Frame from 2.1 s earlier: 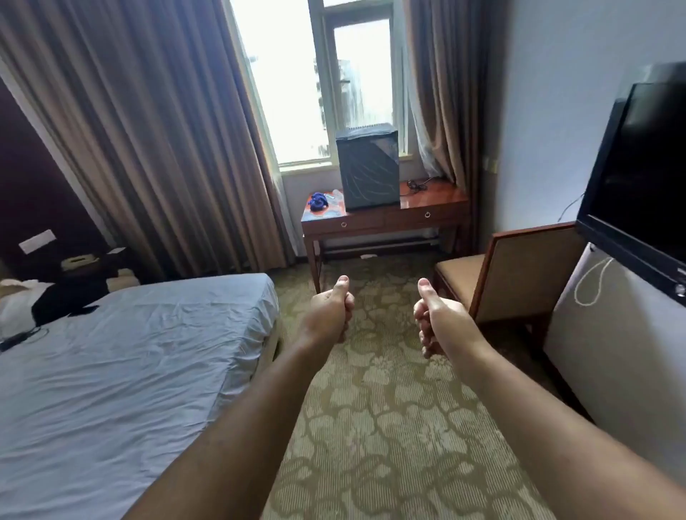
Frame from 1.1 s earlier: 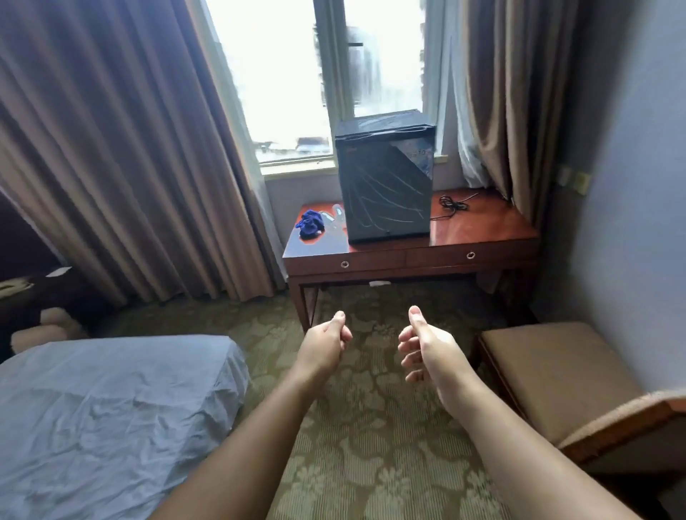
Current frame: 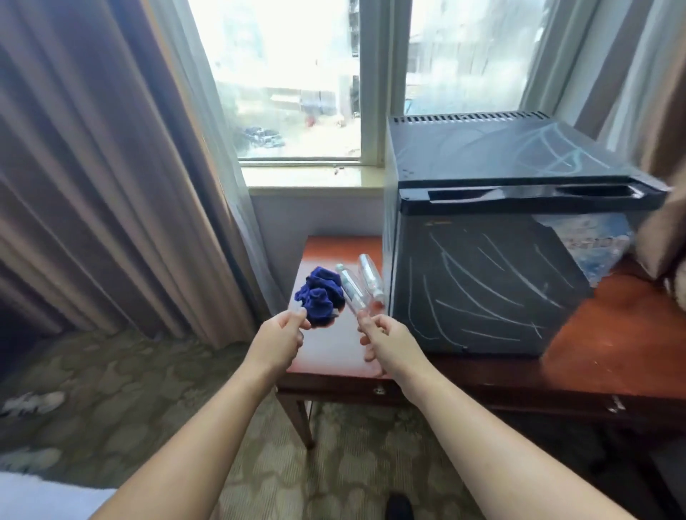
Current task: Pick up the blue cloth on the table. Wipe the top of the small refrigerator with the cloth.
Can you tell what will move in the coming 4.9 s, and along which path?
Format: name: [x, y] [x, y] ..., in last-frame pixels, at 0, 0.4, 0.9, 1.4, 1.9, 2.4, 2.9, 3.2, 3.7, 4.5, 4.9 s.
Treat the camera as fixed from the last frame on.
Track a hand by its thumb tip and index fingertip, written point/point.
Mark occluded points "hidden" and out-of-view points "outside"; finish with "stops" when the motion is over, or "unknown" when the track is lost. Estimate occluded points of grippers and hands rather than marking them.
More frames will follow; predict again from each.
blue cloth: [320, 295] [320, 295] [323, 293] [314, 302] [378, 350] [415, 290] [469, 169] [489, 163] [575, 173] [555, 129] [564, 144]
left hand: [303, 309]/[309, 329] [328, 274]/[321, 261] [318, 308]/[325, 276] [307, 295]/[315, 291] [361, 336]/[376, 324] [403, 280]/[413, 247] [449, 175]/[459, 137] [490, 186]/[487, 138] [576, 180]/[575, 136] [548, 118]/[552, 95] [563, 135]/[565, 113]
right hand: [359, 308]/[357, 328] [344, 271]/[347, 277] [329, 299]/[340, 304] [317, 306]/[339, 308] [355, 358]/[408, 326] [414, 295]/[439, 265] [460, 186]/[487, 155] [494, 183]/[514, 152] [590, 175]/[588, 143] [570, 115]/[555, 111] [585, 133]/[566, 131]

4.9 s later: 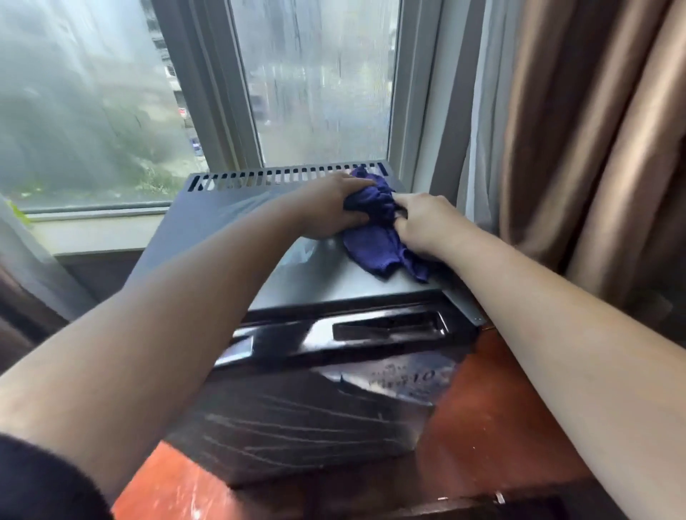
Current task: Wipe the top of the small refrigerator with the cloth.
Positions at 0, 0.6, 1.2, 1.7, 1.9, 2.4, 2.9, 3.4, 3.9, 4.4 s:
blue cloth: [378, 223] [289, 300] [169, 249] [326, 194] [306, 201] [253, 247] [239, 260] [170, 239] [204, 245] [349, 185]
left hand: [369, 217]/[375, 181] [274, 302]/[277, 241] [149, 243]/[155, 199] [204, 186]/[216, 167] [206, 189]/[219, 170] [203, 226]/[231, 206] [154, 227]/[179, 219] [158, 226]/[159, 196] [199, 235]/[210, 198] [354, 184]/[349, 153]
right hand: [397, 211]/[382, 203] [309, 289]/[288, 270] [145, 256]/[155, 193] [321, 201]/[328, 166] [289, 215]/[292, 179] [261, 250]/[238, 208] [238, 278]/[218, 229] [167, 231]/[132, 200] [207, 248]/[183, 195] [355, 194]/[347, 156]

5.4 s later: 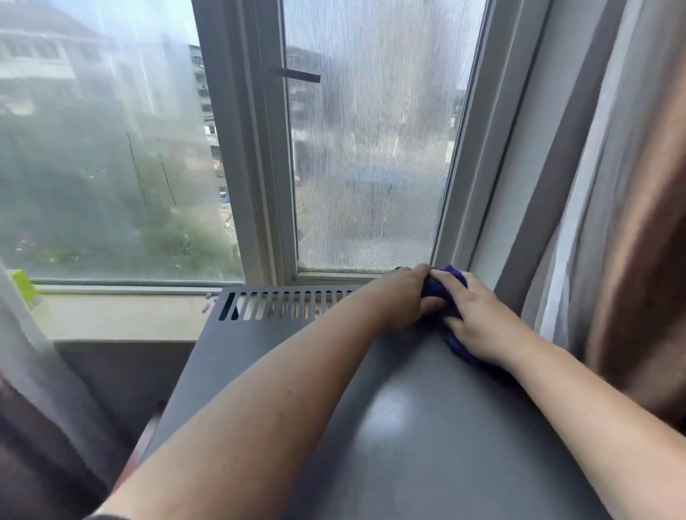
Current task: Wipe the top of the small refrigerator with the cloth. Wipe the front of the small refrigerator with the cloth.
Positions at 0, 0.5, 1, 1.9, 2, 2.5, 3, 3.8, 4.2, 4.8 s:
blue cloth: [445, 298] [293, 296] [208, 301] outside outside outside outside outside outside outside
left hand: [441, 303]/[429, 275] [270, 312]/[280, 300] [144, 326]/[168, 280] [507, 500]/[511, 410] outside/[519, 434] outside outside outside outside outside
right hand: [443, 316]/[431, 270] [279, 328]/[279, 289] [211, 327]/[198, 300] outside/[520, 465] outside/[525, 483] outside outside outside outside outside

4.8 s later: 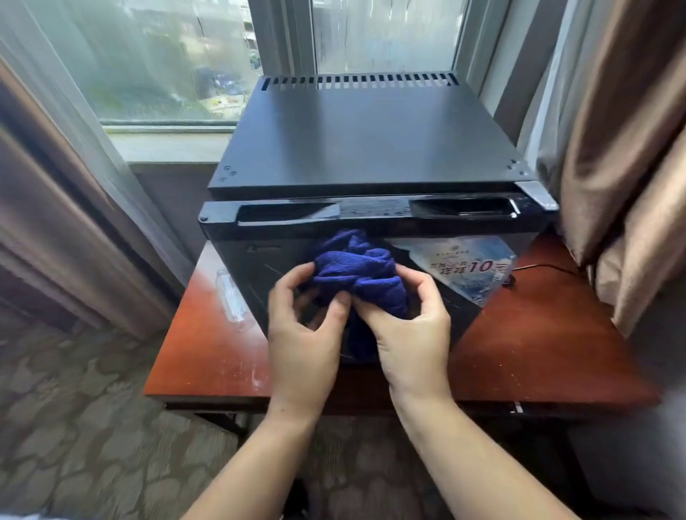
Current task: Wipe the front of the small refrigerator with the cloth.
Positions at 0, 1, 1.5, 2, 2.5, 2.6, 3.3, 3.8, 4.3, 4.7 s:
blue cloth: [357, 281] [468, 318] [407, 329] [265, 320] [368, 314] [403, 326] [459, 345] [288, 351] [240, 277] [281, 331]
left hand: [340, 294]/[315, 269] [451, 341]/[447, 303] [382, 353]/[381, 314] [246, 334]/[243, 311] [354, 323]/[354, 300] [388, 331]/[389, 310] [445, 361]/[442, 333] [276, 363]/[273, 335] [224, 304]/[213, 265] [274, 342]/[260, 322]
right hand: [352, 294]/[386, 270] [463, 334]/[488, 313] [397, 344]/[417, 326] [262, 337]/[282, 321] [371, 334]/[391, 316] [402, 343]/[420, 325] [448, 358]/[453, 346] [283, 362]/[301, 352] [236, 302]/[259, 294] [283, 350]/[297, 338]

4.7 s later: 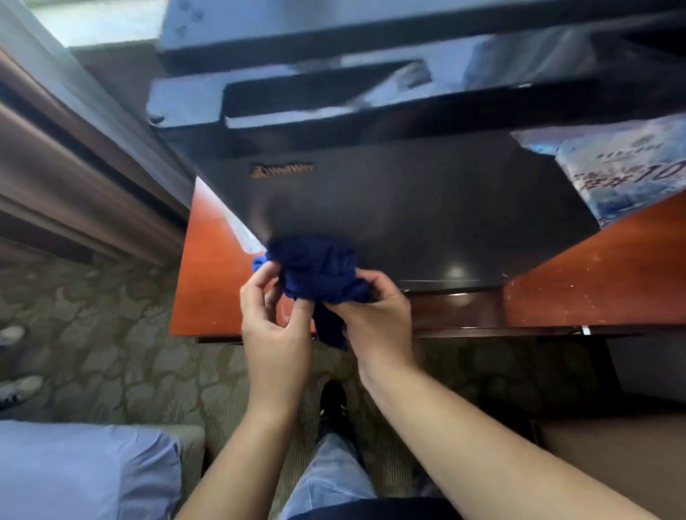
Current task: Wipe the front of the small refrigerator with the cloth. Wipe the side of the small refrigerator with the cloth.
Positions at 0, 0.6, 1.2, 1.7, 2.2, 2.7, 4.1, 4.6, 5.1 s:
blue cloth: [316, 277] [402, 307] [501, 295] [329, 312] [381, 307] [596, 283] [226, 190] [595, 44] outside
left hand: [310, 293]/[287, 268] [403, 326]/[400, 299] [481, 318]/[467, 284] [319, 327]/[315, 300] [374, 331]/[379, 309] [579, 308]/[597, 283] [188, 217]/[119, 156] [573, 74]/outside outside
right hand: [322, 301]/[338, 283] [417, 324]/[429, 304] [496, 311]/[504, 299] [336, 327]/[343, 315] [393, 321]/[405, 307] [593, 291]/[620, 279] [253, 221]/[290, 162] [680, 69]/outside outside

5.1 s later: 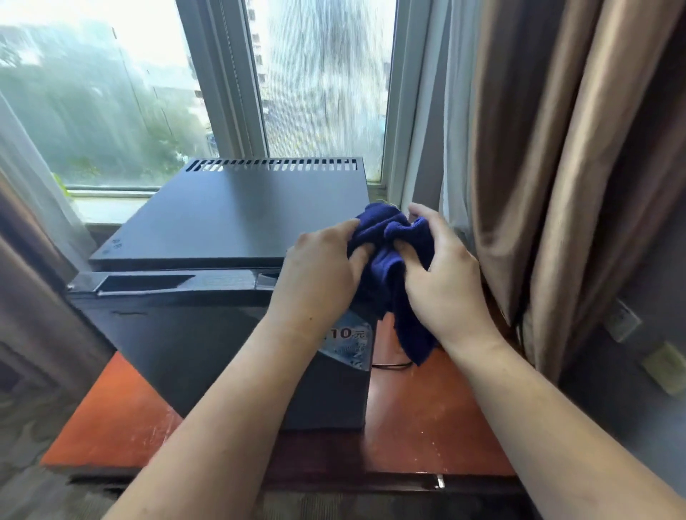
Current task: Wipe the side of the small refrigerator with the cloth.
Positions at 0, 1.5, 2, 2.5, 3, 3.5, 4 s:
blue cloth: [391, 263] [395, 230] [400, 306] [390, 371] [378, 418] [392, 348] [386, 252]
left hand: [370, 241]/[372, 229] [397, 219]/[384, 199] [402, 293]/[407, 274] [392, 406]/[392, 353] [390, 454]/[381, 409] [399, 379]/[391, 333] [434, 232]/[435, 218]
right hand: [402, 244]/[404, 207] [392, 211]/[390, 205] [403, 296]/[398, 294] [392, 346]/[382, 350] [373, 403]/[366, 401] [386, 328]/[376, 333] [384, 237]/[372, 241]

